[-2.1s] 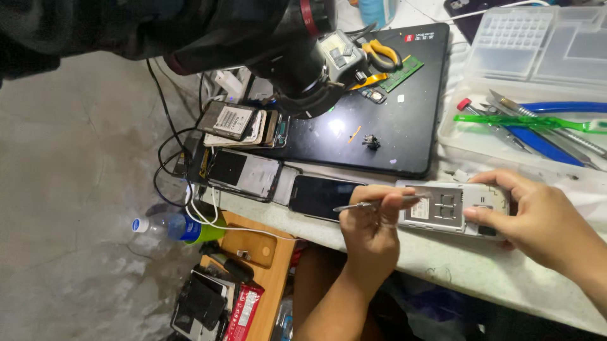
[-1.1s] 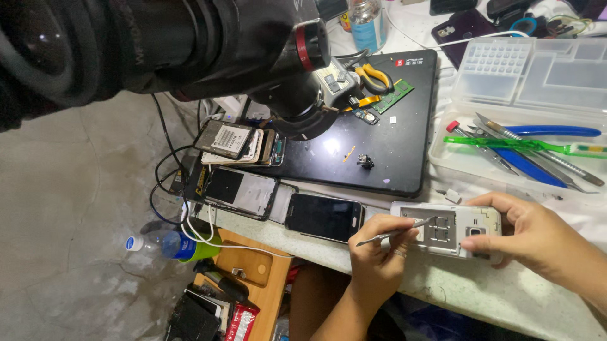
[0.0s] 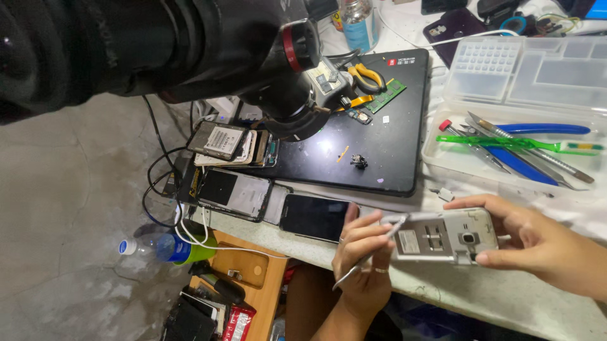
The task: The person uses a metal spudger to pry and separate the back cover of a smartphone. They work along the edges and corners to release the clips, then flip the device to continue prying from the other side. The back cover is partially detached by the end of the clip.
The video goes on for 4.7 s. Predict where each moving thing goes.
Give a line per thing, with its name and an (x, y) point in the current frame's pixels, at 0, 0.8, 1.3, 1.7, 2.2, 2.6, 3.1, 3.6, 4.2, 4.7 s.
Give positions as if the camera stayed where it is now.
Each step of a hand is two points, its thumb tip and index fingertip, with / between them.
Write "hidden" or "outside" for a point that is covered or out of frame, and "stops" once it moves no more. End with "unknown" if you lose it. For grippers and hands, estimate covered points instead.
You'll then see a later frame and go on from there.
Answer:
silver smartphone with teal inner face: (439, 237) (446, 271) (445, 272) (462, 279) (470, 264) (487, 264) (475, 255) (473, 252) stops
metal spudger: (370, 252) (393, 272) (382, 263) (387, 271) (389, 280) (397, 288) (400, 291) (400, 293) (414, 309) (409, 290)
left hand: (391, 238)/(385, 235) (408, 262)/(409, 253) (403, 253)/(398, 246) (398, 269)/(398, 261) (405, 269)/(401, 267) (417, 280)/(411, 278) (409, 290)/(417, 281) (419, 287)/(412, 285) (429, 285)/(420, 287) (426, 272)/(426, 268)
right hand: (477, 262)/(452, 209) (445, 253)/(453, 216) (446, 255)/(453, 221) (449, 258)/(450, 221) (461, 285)/(453, 225) (476, 278)/(460, 222) (474, 277)/(436, 227) (468, 279)/(438, 230) (470, 276)/(434, 229) (464, 272)/(438, 226)

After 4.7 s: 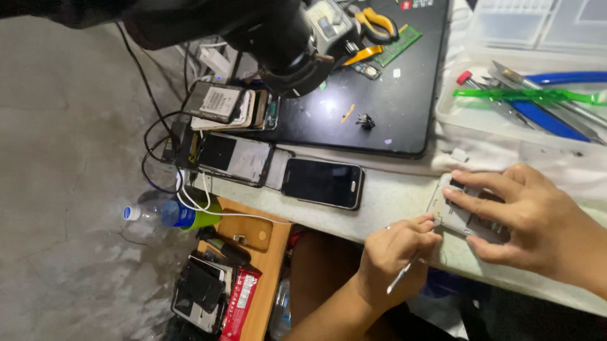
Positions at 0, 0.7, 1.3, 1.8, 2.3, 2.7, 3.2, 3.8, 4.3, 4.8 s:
silver smartphone with teal inner face: (484, 214) (496, 209) (495, 211) (493, 213) (486, 216) stops
metal spudger: (414, 258) (405, 230) (368, 225) (397, 221) (414, 257) (409, 266) (402, 251) (411, 269) (419, 273) (420, 235)
left hand: (432, 239)/(432, 236) (403, 239)/(411, 214) (373, 228)/(338, 215) (369, 223)/(382, 213) (428, 254)/(430, 244) (429, 260)/(425, 249) (428, 239)/(413, 243) (420, 270)/(416, 260) (430, 253)/(430, 249) (412, 246)/(428, 236)
right hand: (472, 238)/(446, 192) (487, 228)/(461, 184) (487, 230)/(462, 184) (480, 238)/(458, 189) (479, 239)/(450, 192) (466, 249)/(450, 191) (464, 238)/(448, 196) stops

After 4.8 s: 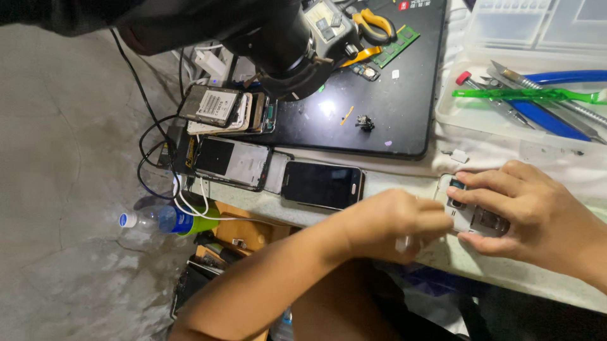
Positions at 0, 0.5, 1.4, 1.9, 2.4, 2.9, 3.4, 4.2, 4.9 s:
silver smartphone with teal inner face: (487, 212) (487, 211) (487, 211) (486, 213) (491, 217) (490, 216) (491, 218) (484, 198) (487, 198)
metal spudger: (425, 234) (427, 276) (409, 257) (404, 258) (378, 230) (382, 226) (386, 228) (422, 232) (455, 230)
left hand: (417, 245)/(432, 235) (445, 266)/(432, 263) (428, 247)/(428, 244) (421, 224)/(416, 234) (414, 217)/(398, 213) (410, 213)/(404, 204) (417, 218)/(406, 210) (451, 206)/(443, 204) (477, 213)/(477, 201)
right hand: (465, 236)/(456, 193) (468, 233)/(454, 191) (465, 235)/(454, 192) (462, 236)/(447, 192) (541, 221)/(550, 217) (515, 258)/(530, 190) (510, 256)/(526, 191) (503, 188)/(498, 174) (496, 188)/(500, 177)

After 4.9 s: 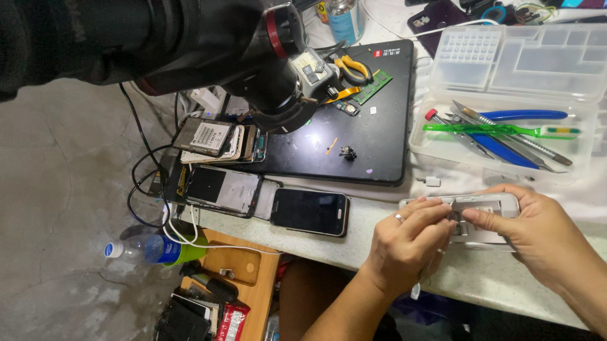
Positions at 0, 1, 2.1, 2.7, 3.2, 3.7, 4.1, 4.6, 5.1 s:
silver smartphone with teal inner face: (461, 221) (460, 221) (451, 223) (451, 225) (450, 223) (456, 216) (457, 198) (456, 220) (455, 226)
metal spudger: (432, 250) (430, 256) (410, 249) (415, 228) (412, 226) (415, 247) (441, 269) (416, 230) (418, 243)
left hand: (450, 233)/(449, 222) (447, 240)/(451, 228) (439, 214)/(425, 221) (434, 203)/(423, 210) (432, 204)/(419, 210) (433, 223)/(428, 223) (469, 246)/(453, 245) (432, 197)/(434, 195) (435, 201)/(424, 216)
right hand: (469, 212)/(472, 201) (469, 216)/(477, 213) (454, 221)/(459, 209) (461, 218)/(461, 206) (459, 218)/(459, 207) (475, 221)/(473, 191) (504, 196)/(515, 173) (492, 183)/(469, 198) (483, 186)/(465, 207)

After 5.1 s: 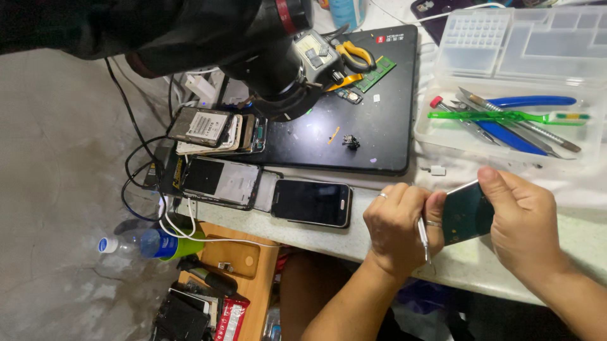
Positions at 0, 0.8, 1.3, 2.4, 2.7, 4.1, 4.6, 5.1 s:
silver smartphone with teal inner face: (459, 214) (488, 203) (481, 209) (483, 218) (484, 218) (482, 220) (479, 224) (479, 227)
metal spudger: (423, 232) (408, 217) (428, 222) (432, 226) (431, 226) (427, 227) (430, 225) (433, 228)
left hand: (441, 189)/(429, 204) (427, 191)/(427, 169) (446, 204)/(445, 196) (439, 210)/(445, 193) (440, 208)/(445, 193) (443, 206)/(441, 196) (446, 209)/(446, 197) (445, 213)/(448, 201)
right hand: (488, 173)/(469, 195) (493, 178)/(482, 163) (482, 187)/(474, 175) (477, 193)/(466, 186) (478, 191)/(467, 187) (474, 195)/(466, 184) (471, 199)/(461, 189) (467, 202)/(460, 191)

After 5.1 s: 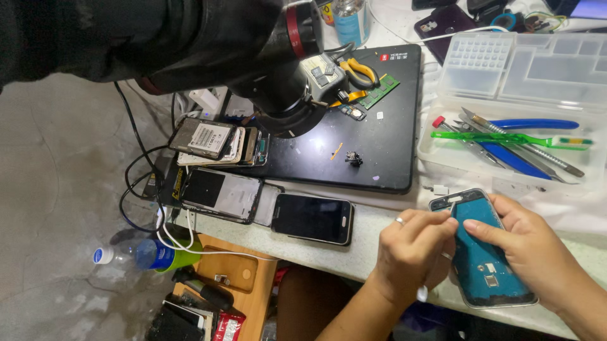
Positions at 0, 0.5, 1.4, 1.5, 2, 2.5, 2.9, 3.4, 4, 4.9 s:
metal spudger: (437, 250) (453, 255) (456, 257) (456, 256) (436, 251) (425, 247) (425, 250) (451, 263) (441, 257) (443, 257)
left hand: (449, 235)/(453, 223) (460, 242)/(456, 225) (462, 241)/(460, 224) (462, 242)/(458, 227) (457, 235)/(455, 230) (451, 233)/(448, 221) (452, 235)/(445, 225) (459, 238)/(458, 232) (454, 231)/(451, 232) (458, 236)/(458, 224)
right hand: (471, 222)/(463, 210) (473, 224)/(461, 209) (464, 220)/(453, 210) (469, 223)/(457, 212) (468, 224)/(456, 210) (464, 227)/(454, 214) (462, 230)/(451, 212) (463, 226)/(453, 216) (462, 232)/(450, 218) (461, 233)/(447, 221)

